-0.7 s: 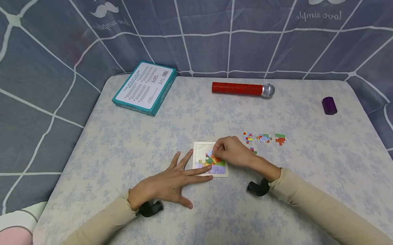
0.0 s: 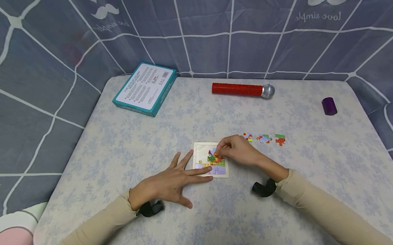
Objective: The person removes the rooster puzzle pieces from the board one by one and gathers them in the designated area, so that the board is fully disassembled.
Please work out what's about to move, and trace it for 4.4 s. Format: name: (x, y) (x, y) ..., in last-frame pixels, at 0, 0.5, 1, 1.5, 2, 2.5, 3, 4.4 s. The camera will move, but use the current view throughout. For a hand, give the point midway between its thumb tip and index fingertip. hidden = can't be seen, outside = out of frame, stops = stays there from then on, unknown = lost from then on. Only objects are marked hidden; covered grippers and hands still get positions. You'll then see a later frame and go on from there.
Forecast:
green and lavender rooster puzzle piece: (212, 157) (248, 155) (265, 153) stops
right hand: (217, 153) (252, 153) (268, 150) (267, 150) (249, 146) (224, 155) (221, 159) (226, 157)

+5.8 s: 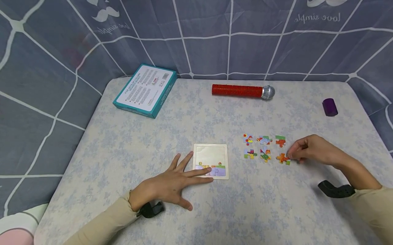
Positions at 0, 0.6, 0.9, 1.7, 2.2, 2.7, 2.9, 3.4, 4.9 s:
left hand: (200, 196) (200, 195) (200, 196) (196, 190) (194, 161) stops
right hand: (288, 156) (283, 153) (283, 153) (283, 151) (232, 162) (204, 169) stops

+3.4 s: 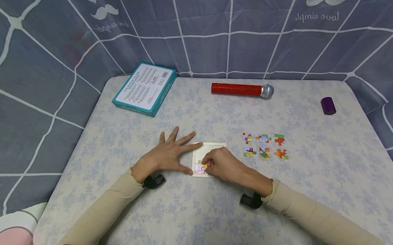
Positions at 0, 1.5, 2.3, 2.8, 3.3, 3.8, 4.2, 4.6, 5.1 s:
lavender and pink corner puzzle piece: (200, 167) (200, 167) (203, 168) (236, 174) (249, 172) stops
right hand: (203, 168) (203, 167) (207, 166) (241, 171) (254, 170) (253, 168) (253, 167) (252, 163) (222, 164)

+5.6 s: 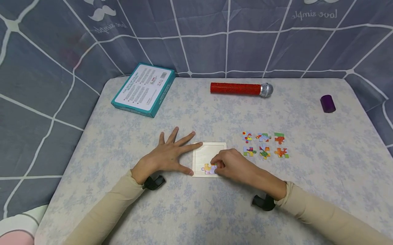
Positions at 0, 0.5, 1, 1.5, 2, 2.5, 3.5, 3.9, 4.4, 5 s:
yellow and lavender puzzle piece: (209, 168) (209, 168) (209, 168) (209, 169) (235, 168) (259, 170) (269, 170) stops
right hand: (211, 168) (213, 169) (213, 169) (214, 167) (240, 166) (266, 167) (270, 167) (267, 163) (236, 160) (219, 163)

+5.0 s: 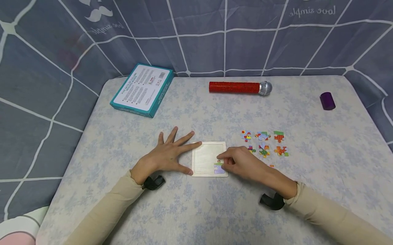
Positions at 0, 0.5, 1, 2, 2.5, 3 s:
lavender corner puzzle piece with green stripe: (219, 168) (219, 168) (219, 168) (272, 165) (289, 169) hidden
right hand: (218, 163) (217, 163) (218, 163) (273, 159) (286, 163) unknown

